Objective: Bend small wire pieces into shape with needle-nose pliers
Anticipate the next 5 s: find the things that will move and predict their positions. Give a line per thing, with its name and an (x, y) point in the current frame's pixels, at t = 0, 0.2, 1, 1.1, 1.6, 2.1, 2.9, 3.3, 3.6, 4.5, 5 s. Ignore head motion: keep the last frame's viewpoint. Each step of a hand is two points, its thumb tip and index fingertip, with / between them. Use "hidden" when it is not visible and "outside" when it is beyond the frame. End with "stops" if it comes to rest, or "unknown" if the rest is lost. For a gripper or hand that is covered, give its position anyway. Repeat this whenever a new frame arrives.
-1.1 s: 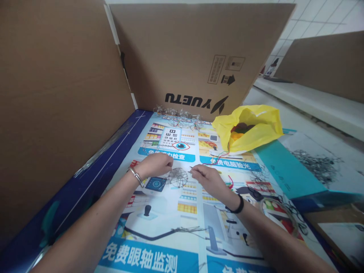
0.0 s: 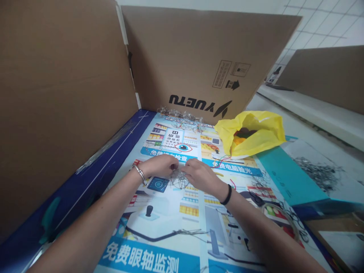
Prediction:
left hand: (171, 171)/(174, 173) (171, 170)/(174, 173) (177, 173)/(172, 175) (176, 170)/(173, 174) (179, 166)/(177, 171) (176, 165)/(176, 168) (168, 171)/(167, 172) (172, 170)/(174, 169) (174, 170)/(174, 173) (182, 162)/(177, 169) (182, 162)/(176, 169)
right hand: (187, 173)/(183, 174) (185, 173)/(184, 175) (184, 171)/(181, 172) (185, 171)/(182, 172) (190, 169)/(187, 170) (190, 168)/(189, 170) stops

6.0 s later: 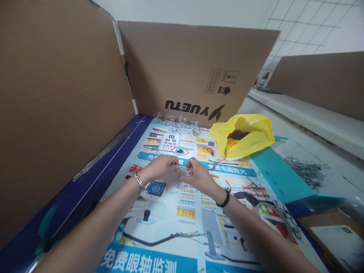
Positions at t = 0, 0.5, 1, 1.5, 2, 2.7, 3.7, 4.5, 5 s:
thin silver wire piece: (180, 174) (179, 175) (179, 173) (178, 169) (177, 169) (174, 171) (176, 169) (176, 168) (177, 164)
left hand: (177, 167)/(176, 171) (178, 167)/(177, 170) (177, 165)/(176, 168) (177, 160)/(174, 163) (175, 162)/(174, 165) (171, 161)/(172, 163) (170, 160)/(170, 163) (173, 157)/(167, 164) (173, 154)/(169, 164)
right hand: (183, 178)/(187, 169) (184, 173)/(184, 166) (179, 173)/(184, 163) (180, 170)/(183, 160) (178, 166)/(182, 161) (175, 168)/(178, 165) (180, 158)/(182, 162) (179, 159)/(181, 162) (186, 157)/(188, 161)

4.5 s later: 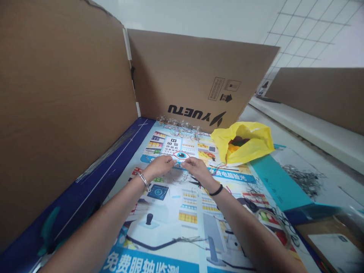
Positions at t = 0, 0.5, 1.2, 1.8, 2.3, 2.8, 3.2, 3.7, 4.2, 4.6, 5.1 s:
yellow-handled needle-nose pliers: (202, 187) (202, 187) (202, 184) (199, 185) (201, 184) (201, 184) (204, 186) (205, 186) (209, 183) (220, 180) (217, 176)
thin silver wire piece: (179, 172) (180, 168) (179, 174) (178, 176) (178, 175) (183, 177) (195, 183) (191, 179) (194, 179) (202, 181) (205, 177)
left hand: (176, 161)/(170, 168) (177, 158)/(172, 168) (174, 162)/(169, 168) (173, 162)/(169, 169) (172, 162)/(167, 170) (185, 166)/(182, 171) (194, 177)/(192, 183) (191, 174)/(190, 178) (193, 174)/(191, 179) (197, 178)/(198, 182) (203, 176)/(206, 176)
right hand: (182, 164)/(184, 166) (189, 161)/(190, 166) (199, 193)/(201, 195) (200, 194)/(199, 194) (202, 195)/(201, 196) (205, 186)/(203, 188) (203, 179)/(200, 182) (214, 196)/(208, 183) (215, 189)/(210, 183) (215, 183)/(213, 191) (208, 180)/(209, 186)

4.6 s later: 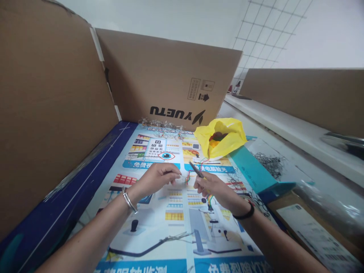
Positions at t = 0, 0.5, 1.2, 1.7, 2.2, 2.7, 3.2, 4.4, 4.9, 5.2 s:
yellow-handled needle-nose pliers: (200, 174) (194, 171) (192, 180) (194, 180) (194, 183) stops
thin silver wire piece: (183, 178) (185, 174) (179, 172) (178, 175) (178, 180) (178, 181) (179, 179) (178, 182) stops
left hand: (178, 175)/(180, 179) (183, 173)/(186, 172) (182, 173)/(180, 176) (177, 167)/(176, 171) (180, 171)/(176, 178) (181, 173)/(177, 178) (178, 171)/(179, 176) (181, 173)/(178, 178) stops
right hand: (197, 178)/(196, 186) (188, 176)/(189, 181) (189, 184)/(188, 180) (199, 179)/(197, 173) (201, 180)/(197, 176) (200, 181)/(197, 179) (195, 186)/(195, 183) (198, 183)/(198, 182) stops

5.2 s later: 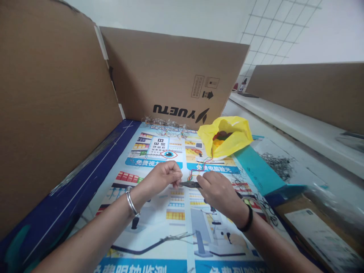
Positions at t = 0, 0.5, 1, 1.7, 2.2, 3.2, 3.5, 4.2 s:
thin silver wire piece: (180, 182) (180, 181) (182, 181) (178, 176) stops
left hand: (183, 175)/(179, 178) (183, 174)/(179, 178) (183, 173)/(180, 177) (180, 171)/(177, 177) (180, 172)/(176, 178) (178, 168)/(177, 173) stops
right hand: (200, 183)/(200, 183) (196, 189)/(195, 186) (194, 189)/(194, 188) (194, 189)/(197, 185) (193, 189)/(196, 185) (192, 188)/(193, 186) (191, 190)/(192, 189) (191, 188)/(195, 182)

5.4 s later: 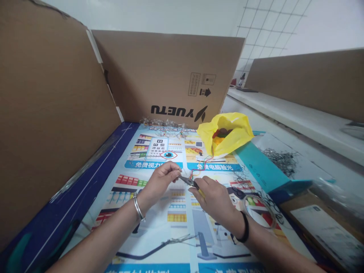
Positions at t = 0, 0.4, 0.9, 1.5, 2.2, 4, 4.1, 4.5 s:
yellow-handled needle-nose pliers: (193, 184) (194, 184) (195, 185) (196, 184) (194, 184) (193, 194) stops
left hand: (180, 171)/(179, 174) (182, 172)/(179, 177) (183, 176)/(180, 178) (182, 174)/(178, 178) (178, 168)/(176, 172) (180, 178)/(179, 178) (180, 178)/(179, 179) (183, 177)/(183, 183)
right hand: (192, 188)/(195, 185) (194, 186)/(196, 182) (201, 183)/(201, 181) (197, 185)/(199, 183) (193, 189)/(194, 183) (294, 208)/(297, 218) (326, 259)/(312, 253) unknown

